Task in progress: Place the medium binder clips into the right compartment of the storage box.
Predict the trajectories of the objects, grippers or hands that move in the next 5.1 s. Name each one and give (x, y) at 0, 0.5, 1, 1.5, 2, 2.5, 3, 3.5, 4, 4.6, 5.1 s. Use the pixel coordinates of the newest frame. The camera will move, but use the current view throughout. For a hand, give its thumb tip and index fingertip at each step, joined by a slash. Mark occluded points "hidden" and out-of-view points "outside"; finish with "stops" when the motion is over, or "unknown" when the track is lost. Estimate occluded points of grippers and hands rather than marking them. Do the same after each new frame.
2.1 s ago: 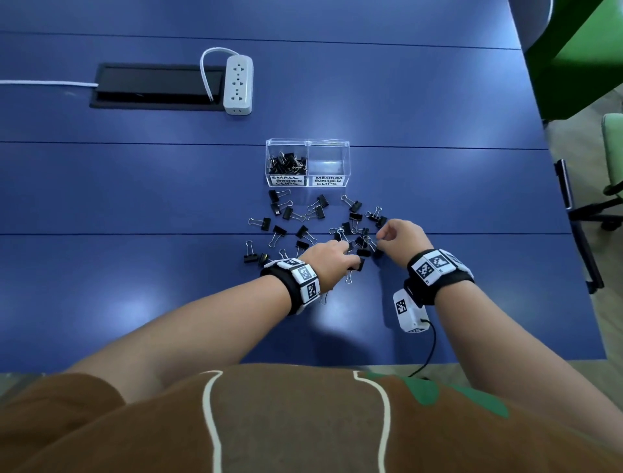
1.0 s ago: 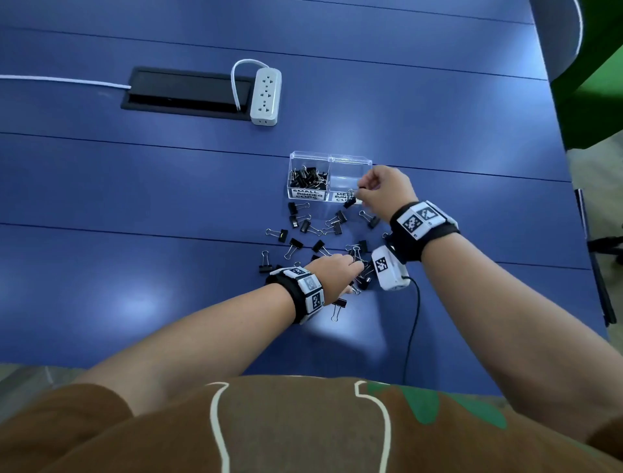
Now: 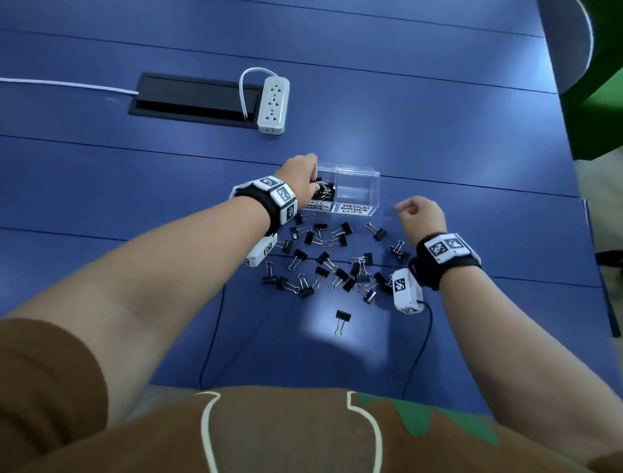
left hand: (317, 184)/(313, 178) (356, 237)/(359, 229) (353, 264)/(357, 258) (329, 262)/(337, 243) (340, 268)/(348, 259) (334, 254)/(336, 244) (337, 283)/(345, 267) (302, 260)/(303, 249) (281, 258)/(284, 247) (308, 260)/(307, 245) (287, 263)/(294, 251)
right hand: (409, 212)/(396, 210) (379, 244)/(378, 228) (406, 263)/(399, 253) (382, 264)/(377, 261) (386, 253)/(376, 247) (359, 266)/(363, 261) (397, 290)/(399, 277) (377, 229)/(371, 227) (342, 187)/(322, 186) (354, 247)/(356, 236) (410, 257)/(409, 244)

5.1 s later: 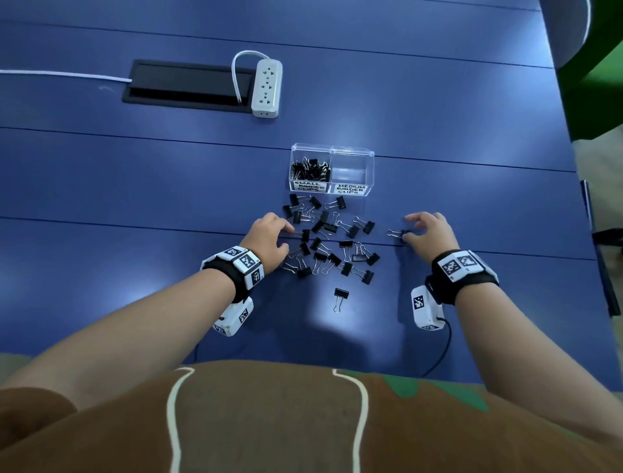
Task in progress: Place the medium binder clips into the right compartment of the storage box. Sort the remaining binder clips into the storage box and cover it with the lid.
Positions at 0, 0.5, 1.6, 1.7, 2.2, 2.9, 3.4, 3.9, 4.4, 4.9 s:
black binder clip: (402, 235) (383, 249) (339, 175) (339, 175) (339, 175) (339, 175) (339, 175) (339, 175) hidden hidden
black binder clip: hidden hidden hidden hidden (369, 250) (366, 260) (388, 207) (361, 178) (361, 176) hidden
black binder clip: hidden hidden hidden hidden (357, 228) (357, 228) (357, 228) (357, 228) (364, 228) (363, 173)
black binder clip: hidden hidden hidden hidden hidden hidden hidden (348, 244) (346, 167) hidden
left hand: (285, 244)/(291, 232) (318, 257)/(324, 244) (339, 254)/(350, 244) (337, 252)/(346, 243) (338, 252)/(343, 240) (342, 256)/(349, 240) (345, 252)/(348, 241) (338, 245)/(343, 239) (346, 173)/(348, 161) (332, 234)/(337, 227)
right hand: (406, 235)/(404, 222) (378, 255)/(383, 247) (368, 188)/(364, 185) (369, 218)/(363, 212) (363, 255)/(364, 246) (362, 266)/(358, 262) (381, 216)/(387, 211) (364, 187)/(358, 181) (364, 233)/(365, 227) (361, 173)/(362, 167)

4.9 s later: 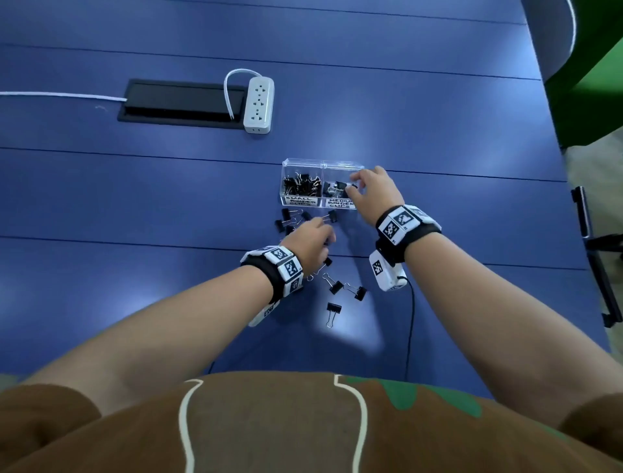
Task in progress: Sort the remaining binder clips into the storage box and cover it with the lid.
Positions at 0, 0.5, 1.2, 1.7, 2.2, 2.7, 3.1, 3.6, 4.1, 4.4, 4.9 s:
black binder clip: (334, 310) (334, 310) (346, 310) (353, 277) (352, 255) (352, 256) hidden hidden hidden hidden hidden
black binder clip: (359, 293) (360, 293) hidden hidden (348, 181) hidden hidden hidden hidden hidden hidden
black binder clip: (336, 287) (336, 287) (332, 285) (328, 274) (315, 203) (340, 170) hidden hidden hidden hidden hidden
left hand: (323, 248)/(328, 241) (329, 269)/(333, 265) (328, 286)/(331, 278) (328, 274)/(329, 265) (323, 208)/(321, 200) (344, 181)/(346, 170) (305, 223)/(308, 217) (299, 256)/(295, 246) (288, 257)/(289, 252) (284, 271)/(285, 255) (286, 269)/(287, 260)
right hand: (350, 188)/(351, 182) (358, 303)/(358, 292) (353, 318)/(342, 304) (358, 279)/(364, 273) (348, 184)/(348, 180) (348, 259)/(351, 253) (325, 244)/(321, 235) (329, 249)/(326, 246) (337, 174)/(336, 173) (316, 237)/(312, 237) (319, 251)/(319, 246)

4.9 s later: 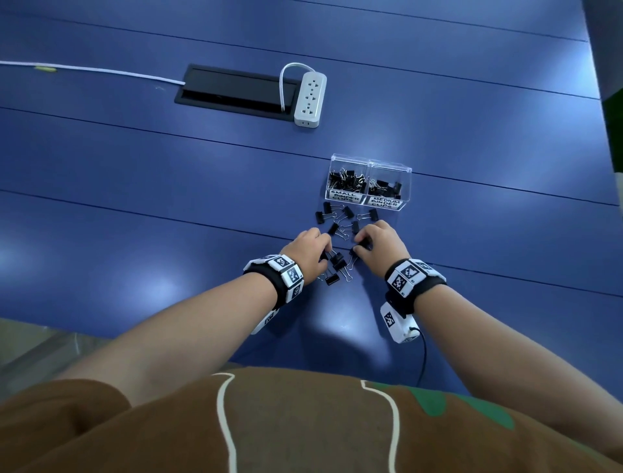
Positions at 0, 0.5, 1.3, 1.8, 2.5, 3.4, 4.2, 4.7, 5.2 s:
black binder clip: (373, 215) (373, 215) (373, 215) (386, 238) (377, 191) hidden hidden hidden hidden
black binder clip: hidden hidden (342, 268) (342, 268) (342, 268) (347, 261) (352, 259) (389, 259) (405, 171)
black binder clip: hidden hidden (310, 273) (310, 273) (310, 273) (314, 273) (311, 260) (385, 176) hidden
left hand: (324, 260)/(326, 252) (332, 262)/(337, 254) (339, 223)/(345, 213) (389, 182)/(398, 170) (315, 243)/(318, 235) (312, 273)/(318, 265) (310, 262)/(312, 257) (379, 179)/(382, 178) (373, 209)/(379, 200)
right hand: (358, 247)/(359, 242) (362, 261)/(355, 248) (383, 191)/(380, 194) (391, 243)/(392, 239) (378, 201)/(375, 197) (347, 270)/(345, 256) (357, 261)/(354, 257) (388, 262)/(383, 259) (409, 177)/(401, 173)

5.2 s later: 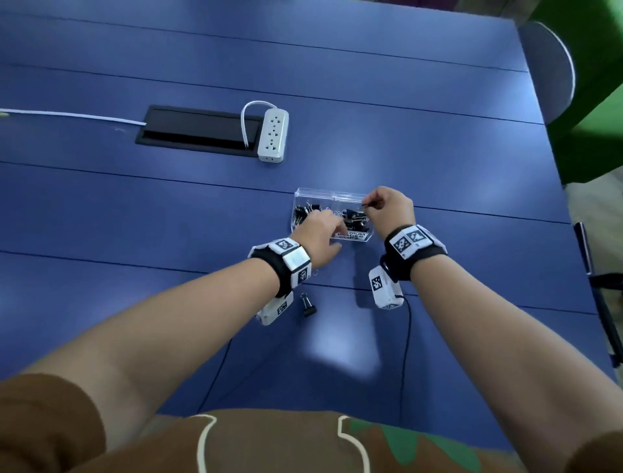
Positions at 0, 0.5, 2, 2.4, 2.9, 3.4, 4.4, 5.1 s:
black binder clip: (302, 266) (302, 266) (302, 266) (302, 266) (302, 266) (303, 266) (360, 231) hidden
black binder clip: (309, 309) (306, 306) (353, 214) hidden hidden hidden hidden hidden
left hand: (337, 245)/(343, 235) (300, 311)/(307, 308) (341, 218)/(358, 216) (301, 227)/(308, 224) (295, 258)/(294, 238) (291, 267)/(287, 250) (296, 263)/(295, 264) (299, 249)/(301, 243)
right hand: (370, 211)/(362, 207) (320, 249)/(307, 245) (316, 290)/(307, 271) (331, 278)/(324, 262) (336, 244)/(336, 243) (305, 272)/(306, 264) (363, 239)/(361, 233) (317, 269)/(315, 259)

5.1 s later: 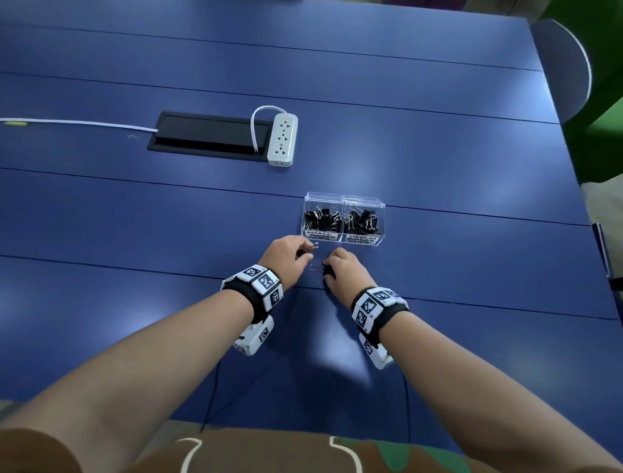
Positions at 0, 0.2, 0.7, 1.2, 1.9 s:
clear plastic box lid: (345, 199) (345, 199) (345, 199) (348, 199) (344, 220)
black binder clip: (327, 269) (348, 265) (375, 217) hidden hidden
left hand: (310, 254)/(312, 248) (331, 227)/(339, 221) (351, 220)/(355, 219) (314, 189)/(306, 197) (309, 226)/(317, 216)
right hand: (328, 274)/(325, 264) (349, 269)/(351, 262) (380, 219)/(381, 217) (384, 197)/(385, 203) (368, 232)/(366, 227)

